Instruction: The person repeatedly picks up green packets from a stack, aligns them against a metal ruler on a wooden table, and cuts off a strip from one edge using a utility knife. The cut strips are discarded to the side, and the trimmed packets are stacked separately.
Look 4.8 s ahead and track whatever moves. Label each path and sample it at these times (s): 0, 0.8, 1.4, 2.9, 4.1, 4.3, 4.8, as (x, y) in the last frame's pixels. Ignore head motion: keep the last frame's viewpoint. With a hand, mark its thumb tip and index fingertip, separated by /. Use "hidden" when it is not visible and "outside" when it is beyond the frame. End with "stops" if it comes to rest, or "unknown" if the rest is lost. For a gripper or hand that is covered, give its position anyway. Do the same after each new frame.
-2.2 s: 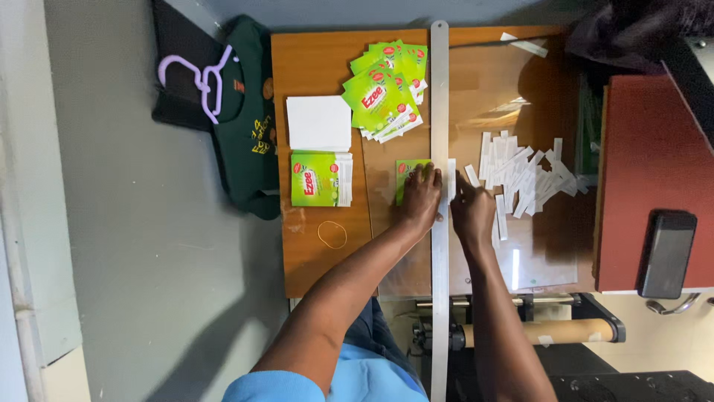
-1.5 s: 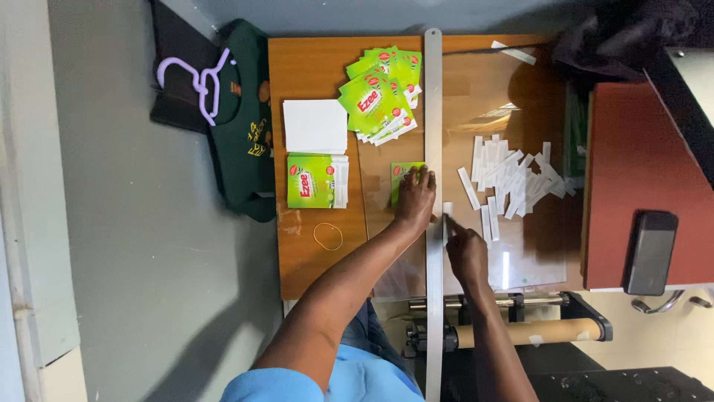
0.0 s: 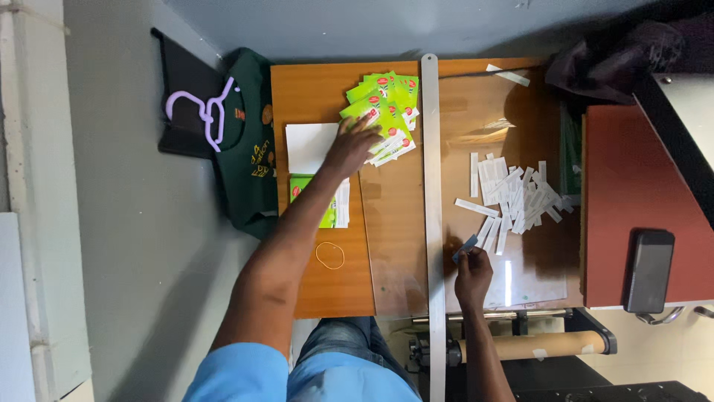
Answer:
utility knife blade: (465, 248) (460, 253) (457, 256) (442, 254) stops
green Ezee packet: (316, 201) (315, 196) (408, 192) (411, 199) stops
left hand: (373, 154)/(383, 137) (313, 218)/(323, 208) (416, 218)/(427, 208) (425, 219)/(429, 194) (425, 218)/(428, 192) (428, 218)/(427, 193) (432, 226)/(429, 192)
right hand: (463, 252)/(465, 251) (458, 259)/(460, 258) (454, 265)/(463, 255) (425, 274)/(439, 255) stops

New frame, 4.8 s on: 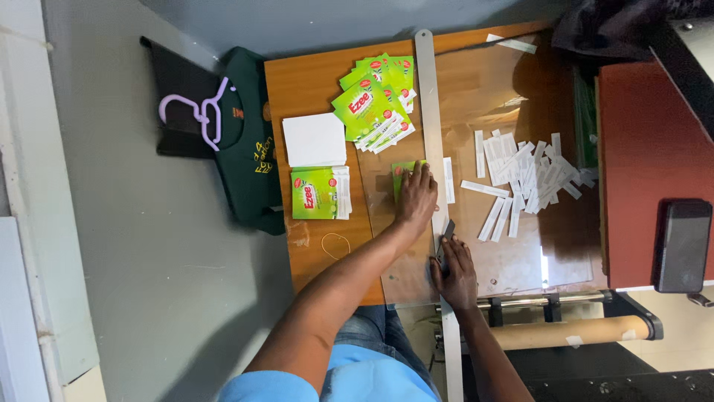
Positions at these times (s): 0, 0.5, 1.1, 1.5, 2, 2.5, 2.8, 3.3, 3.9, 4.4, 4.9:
utility knife blade: (447, 236) (456, 218) (445, 164) (441, 174) (442, 212) (451, 188) (440, 168) (446, 226) (449, 188) (438, 166) (441, 218)
left hand: (438, 210)/(431, 176) (438, 223)/(428, 177) (430, 190)/(425, 166) (442, 223)/(430, 179) (434, 195)/(428, 174) (436, 207)/(427, 173) (439, 225)/(426, 174) (433, 193)/(428, 175) (432, 188)/(427, 173) (441, 229)/(428, 172) (433, 191)/(428, 174)
right hand: (432, 258)/(443, 240) (460, 231)/(461, 225) (452, 169)/(446, 156) (451, 175)/(446, 167) (449, 219)/(444, 211) (452, 191)/(450, 181) (450, 172)/(443, 156) (454, 235)/(450, 221) (452, 201)/(457, 195) (447, 164)/(440, 151) (450, 224)/(444, 213)

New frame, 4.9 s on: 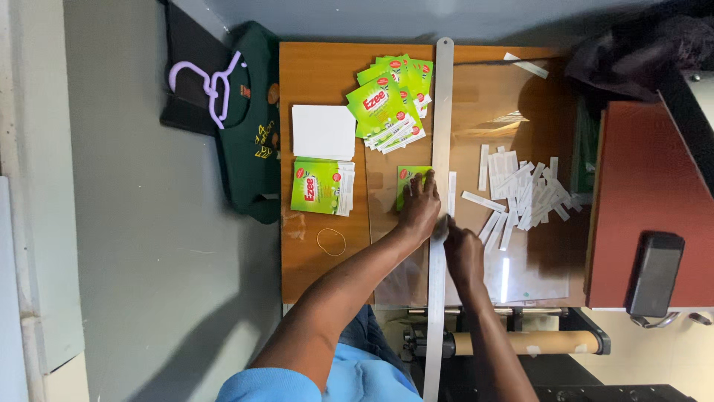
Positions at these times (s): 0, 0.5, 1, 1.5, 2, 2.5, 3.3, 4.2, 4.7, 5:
utility knife blade: (442, 228) (463, 202) (474, 233) (477, 233) (475, 233) (472, 235) (475, 242) (449, 248) stops
green Ezee packet: (418, 189) (418, 189) (410, 200) (407, 140) (378, 113) stops
green Ezee packet: (319, 186) (319, 186) (319, 186) (319, 186) (319, 186) (320, 189) (414, 196) stops
white cut strip: (452, 193) (471, 186) (477, 197) stops
left hand: (434, 201)/(433, 183) (435, 201)/(432, 181) (415, 224)/(406, 196) (398, 160)/(404, 137) (343, 187)/(340, 170) (313, 204)/(323, 197) (415, 209)/(429, 189) (433, 210)/(438, 188) stops
right hand: (451, 235)/(444, 224) (465, 212)/(470, 208) (478, 241)/(481, 240) (477, 241)/(481, 239) (477, 240)/(482, 239) (475, 243)/(479, 242) (476, 249)/(484, 247) (430, 262)/(447, 245) stops

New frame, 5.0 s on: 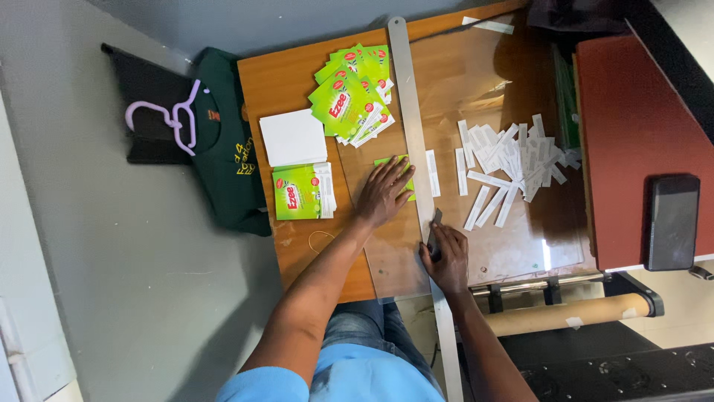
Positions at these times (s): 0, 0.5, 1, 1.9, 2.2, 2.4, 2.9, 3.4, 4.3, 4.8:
utility knife blade: (435, 226) (435, 226) (436, 226) (434, 225) (433, 223) (438, 205) (423, 157) (427, 209) (429, 184) (434, 169)
left hand: (414, 191)/(415, 168) (424, 203)/(415, 169) (423, 204)/(414, 168) (423, 204)/(414, 168) (424, 209)/(415, 163) (424, 216)/(416, 162) (427, 218)/(418, 161) (425, 184)/(418, 162) (442, 208)/(422, 159) (425, 214)/(417, 161)
right hand: (421, 243)/(432, 225) (423, 243)/(431, 224) (423, 242)/(432, 224) (420, 241)/(430, 224) (418, 243)/(431, 224) (434, 210)/(435, 206) (430, 160)/(424, 147) (434, 216)/(431, 204) (436, 189)/(431, 174) (432, 173)/(437, 172)

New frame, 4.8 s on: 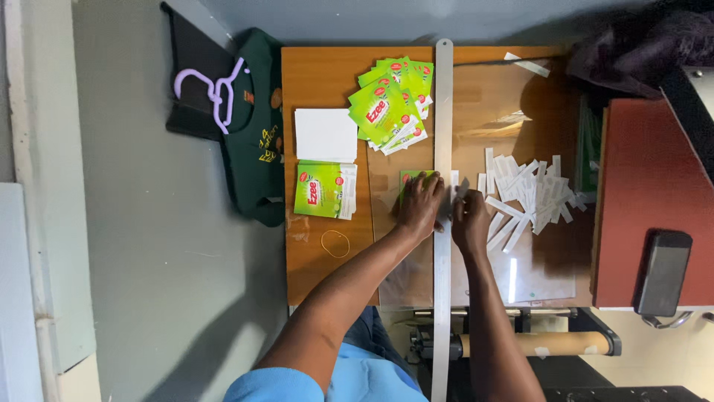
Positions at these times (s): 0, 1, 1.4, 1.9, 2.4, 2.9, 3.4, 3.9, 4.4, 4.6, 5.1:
utility knife blade: (461, 193) (481, 233) (476, 236) (476, 236) (475, 236) (475, 241) (448, 250) stops
green Ezee packet: (421, 192) (403, 187) (383, 110) stops
green Ezee packet: (321, 190) (321, 190) (321, 190) (321, 191) (357, 185) (416, 185) stops
white cut strip: (454, 188) (489, 194) stops
left hand: (438, 233)/(441, 182) (425, 208)/(429, 186) (397, 151)/(407, 114) (320, 222)/(328, 205) (341, 197)/(360, 195) (413, 206)/(430, 195) (433, 204)/(434, 180) (437, 203)/(440, 180) (437, 203)/(439, 179) (436, 203)/(439, 180) (440, 209)/(437, 181)
right hand: (460, 197)/(463, 196) (484, 236)/(487, 231) (480, 239)/(486, 234) (478, 238)/(484, 232) (478, 238)/(482, 233) (480, 243)/(486, 236) (437, 262)/(454, 243) stops

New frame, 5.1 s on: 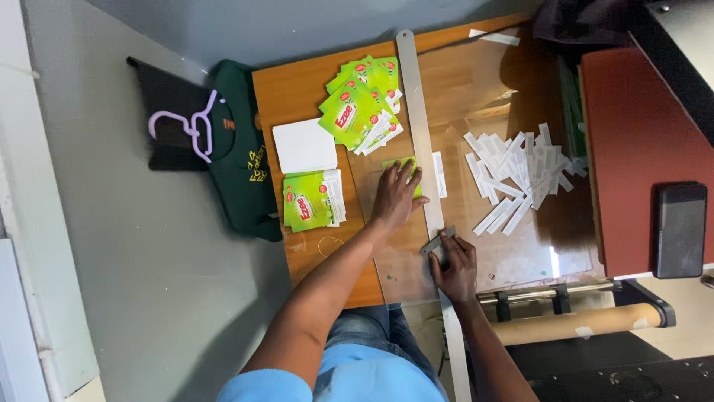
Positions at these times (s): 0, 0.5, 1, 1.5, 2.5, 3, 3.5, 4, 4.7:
utility knife blade: (437, 240) (437, 240) (437, 241) (442, 172) (434, 219) (426, 155) (445, 212) (462, 177) (461, 216)
white cut strip: hidden hidden hidden hidden (436, 170) (436, 170) (436, 170) (471, 163) (478, 175)
left hand: (428, 198)/(420, 171) (428, 198)/(419, 170) (431, 217)/(420, 174) (428, 193)/(423, 171) (429, 206)/(424, 164) (435, 200)/(428, 168) (450, 203)/(430, 166) (432, 216)/(422, 172) (403, 201)/(398, 179)
right hand: (431, 253)/(441, 233) (429, 252)/(441, 233) (429, 253)/(441, 233) (441, 174)/(449, 160) (443, 224)/(439, 217) (434, 142)/(432, 155) (444, 215)/(452, 205) (464, 174)/(469, 171) (468, 207)/(469, 208)

